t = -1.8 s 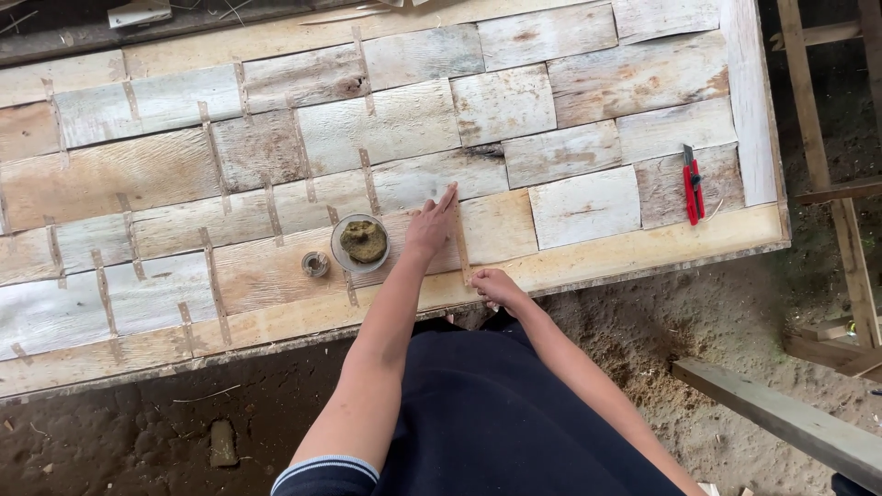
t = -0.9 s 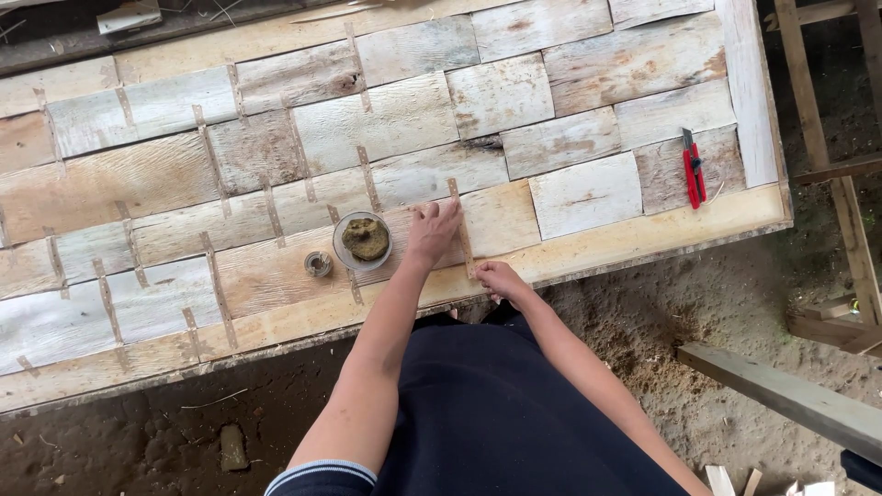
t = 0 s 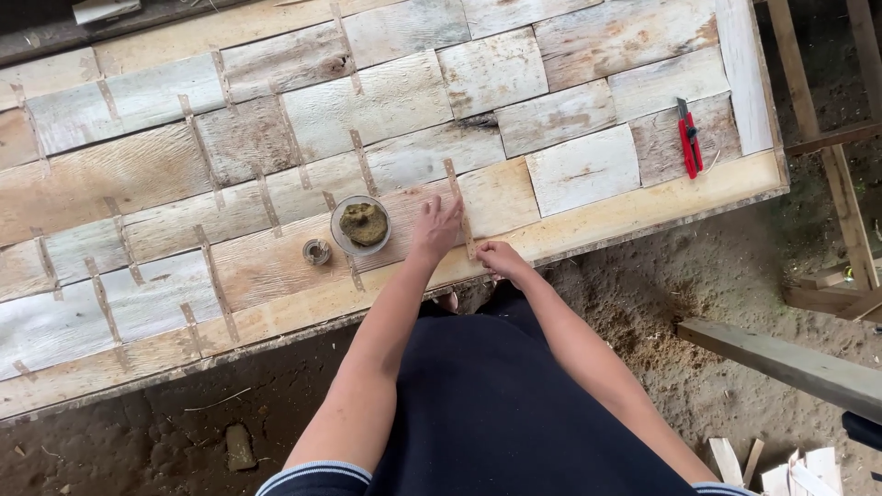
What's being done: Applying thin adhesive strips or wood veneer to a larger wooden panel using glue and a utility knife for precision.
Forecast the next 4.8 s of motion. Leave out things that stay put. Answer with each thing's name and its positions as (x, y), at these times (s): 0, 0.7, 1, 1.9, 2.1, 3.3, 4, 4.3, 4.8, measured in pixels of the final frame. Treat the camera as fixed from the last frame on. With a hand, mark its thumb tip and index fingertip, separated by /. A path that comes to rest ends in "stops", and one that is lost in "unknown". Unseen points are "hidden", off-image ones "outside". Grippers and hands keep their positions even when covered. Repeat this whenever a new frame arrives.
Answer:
left hand: (451, 227)/(461, 211) (453, 235)/(461, 221) (446, 231)/(457, 217) (445, 222)/(460, 220) (441, 219)/(454, 214) (453, 250)/(469, 237) (460, 262)/(474, 248) (462, 269)/(475, 252) (462, 279)/(476, 256)

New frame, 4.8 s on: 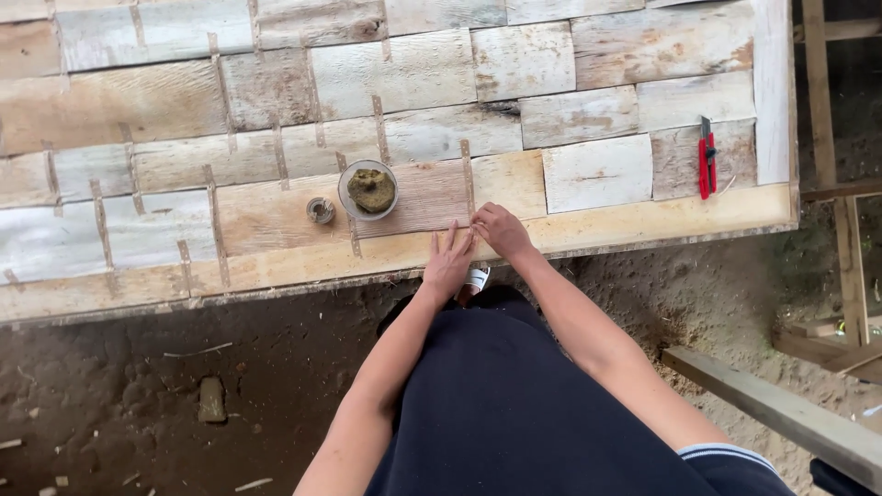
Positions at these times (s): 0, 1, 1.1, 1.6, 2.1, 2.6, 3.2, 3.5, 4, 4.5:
red utility knife: (707, 158) (707, 158) (707, 158) (707, 158) (707, 158) (707, 158) (707, 158) (707, 158) (707, 157) (557, 162)
right hand: (472, 227)/(473, 223) (470, 230)/(480, 227) (470, 231)/(480, 227) (472, 217)/(475, 219) (464, 185)/(464, 158) (461, 194)/(463, 166) (610, 171)/(607, 171) (681, 187)/(718, 166) (681, 187)/(697, 185) (552, 195)/(564, 181)

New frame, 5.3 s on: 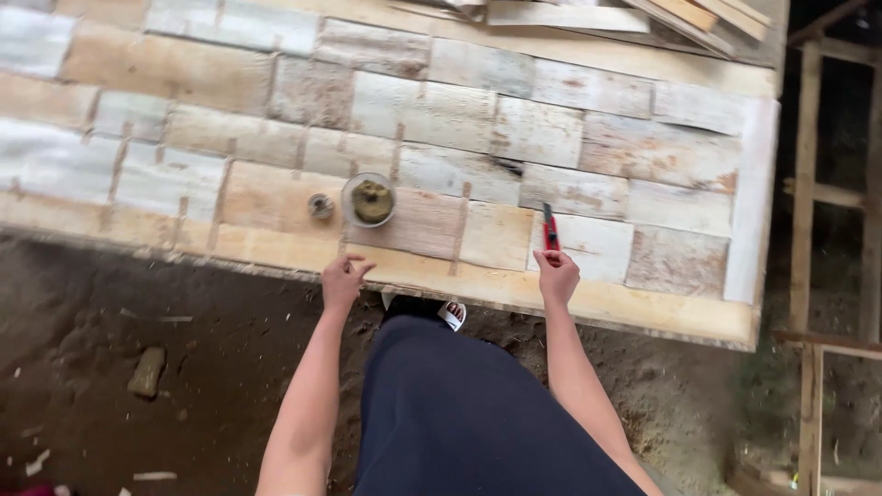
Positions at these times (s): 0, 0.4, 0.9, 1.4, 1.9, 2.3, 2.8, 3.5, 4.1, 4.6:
small roll of brown paper tape: (321, 208) (321, 208) (316, 207) (326, 199) (359, 196) (376, 196) (381, 206) (389, 210) stops
left hand: (372, 263)/(363, 259) (324, 238)/(327, 233) (315, 223)/(312, 192) (340, 213)/(328, 182) (374, 210)/(366, 174) (384, 217)/(380, 178) (396, 227)/(383, 200) (397, 210)/(404, 207) stops
right hand: (533, 253)/(541, 256) (440, 242)/(431, 241) (373, 216)/(388, 212) (396, 212)/(398, 207) (374, 199)/(378, 176) (385, 198)/(387, 183) (394, 204)/(402, 187) (405, 191)/(413, 169) (408, 186)/(422, 160) (404, 189)/(420, 156)

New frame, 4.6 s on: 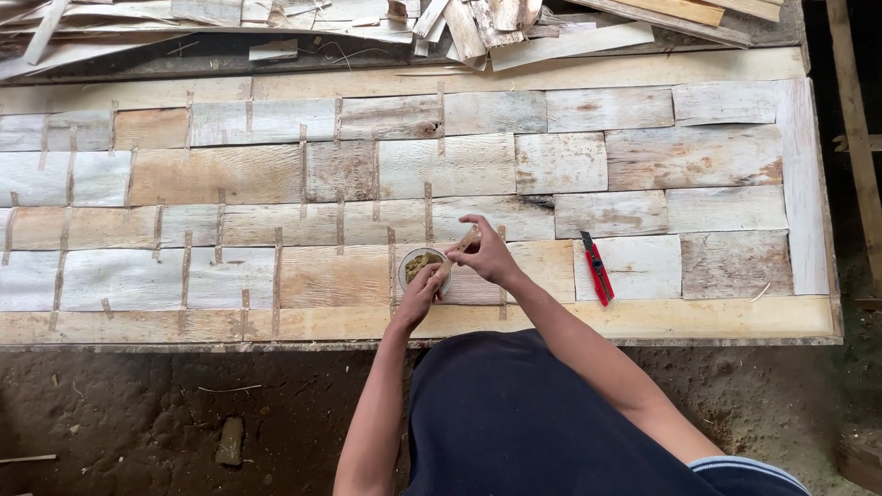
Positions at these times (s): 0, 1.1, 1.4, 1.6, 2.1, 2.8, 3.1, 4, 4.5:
strip of brown paper tape: (460, 247) (448, 251) (452, 254) (454, 248) (465, 247) (466, 249) (457, 248) (461, 245) (482, 239)
right hand: (449, 257)/(458, 221) (445, 251)/(447, 259) (443, 264)/(451, 264) (445, 262)/(454, 261) (460, 235)/(456, 232) (467, 243)/(466, 244) (450, 265)/(454, 263) (446, 262)/(447, 252) (495, 213)/(483, 210)

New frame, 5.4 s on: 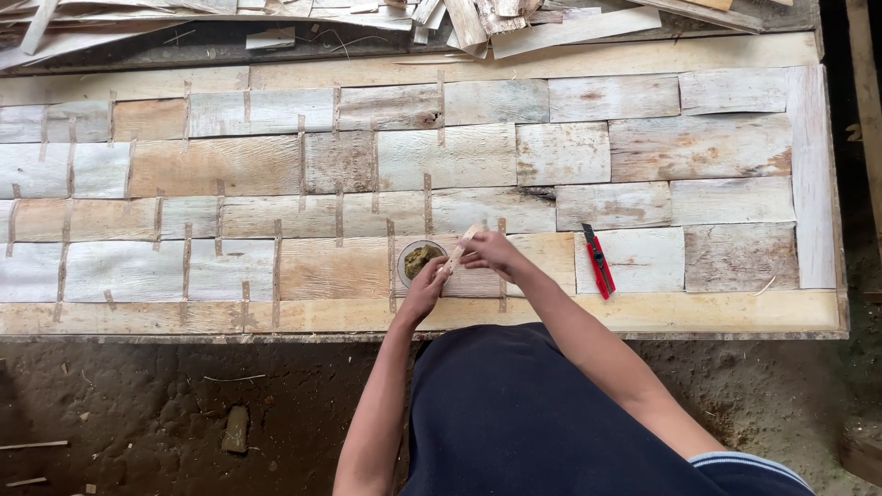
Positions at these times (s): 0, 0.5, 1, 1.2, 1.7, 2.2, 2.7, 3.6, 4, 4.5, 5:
small roll of brown paper tape: (440, 273) (438, 273) (439, 273) (439, 273) (434, 272) (434, 274) (381, 274) (377, 280) stops
strip of brown paper tape: (464, 240) (448, 238) (445, 231) (460, 236) (449, 232) (444, 233) (501, 231) (406, 256) (399, 262) (390, 264) (395, 257)
left hand: (446, 269)/(451, 259) (447, 268)/(449, 257) (449, 264)/(450, 262) (446, 265)/(453, 267) (440, 264)/(448, 259) (438, 260)/(451, 259) (397, 271)/(380, 260) (389, 236)/(403, 233) (357, 246)/(363, 239) (397, 279)/(393, 287) (413, 270)/(407, 267)
right hand: (460, 242)/(462, 247) (446, 256)/(450, 249) (449, 264)/(452, 247) (449, 263)/(450, 247) (443, 263)/(446, 246) (439, 260)/(445, 248) (485, 244)/(489, 238) (450, 284)/(453, 276) (447, 277)/(451, 271) (433, 266)/(435, 263) (440, 278)/(441, 273)

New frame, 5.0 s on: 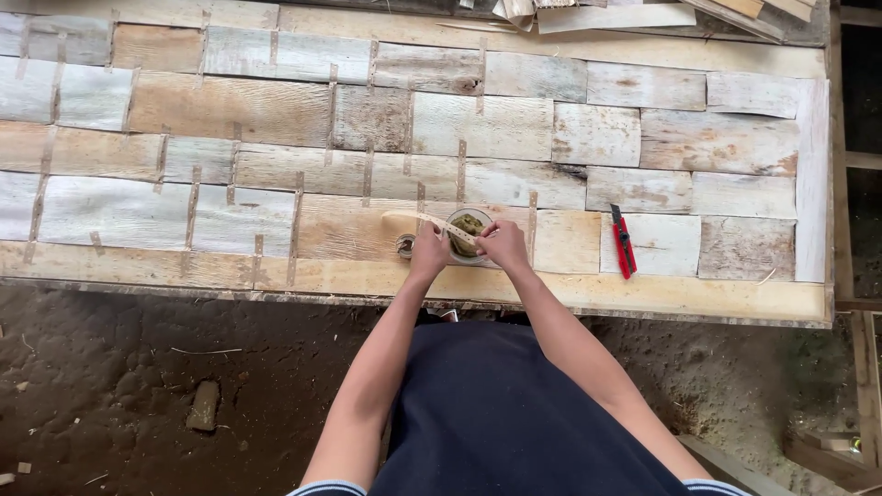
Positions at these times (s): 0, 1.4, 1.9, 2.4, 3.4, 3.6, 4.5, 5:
strip of brown paper tape: (431, 220) (446, 218) (457, 220) (459, 221) (472, 237) (476, 243) (491, 245) (499, 246)
left hand: (446, 236)/(439, 233) (471, 268)/(475, 232) stops
right hand: (480, 243)/(479, 239) (480, 245)/(472, 251) (477, 238)/(476, 249) (481, 245)/(475, 251) (498, 255)/(496, 256) (502, 256)/(501, 258) (519, 251)/(519, 254) (526, 252)/(527, 253)

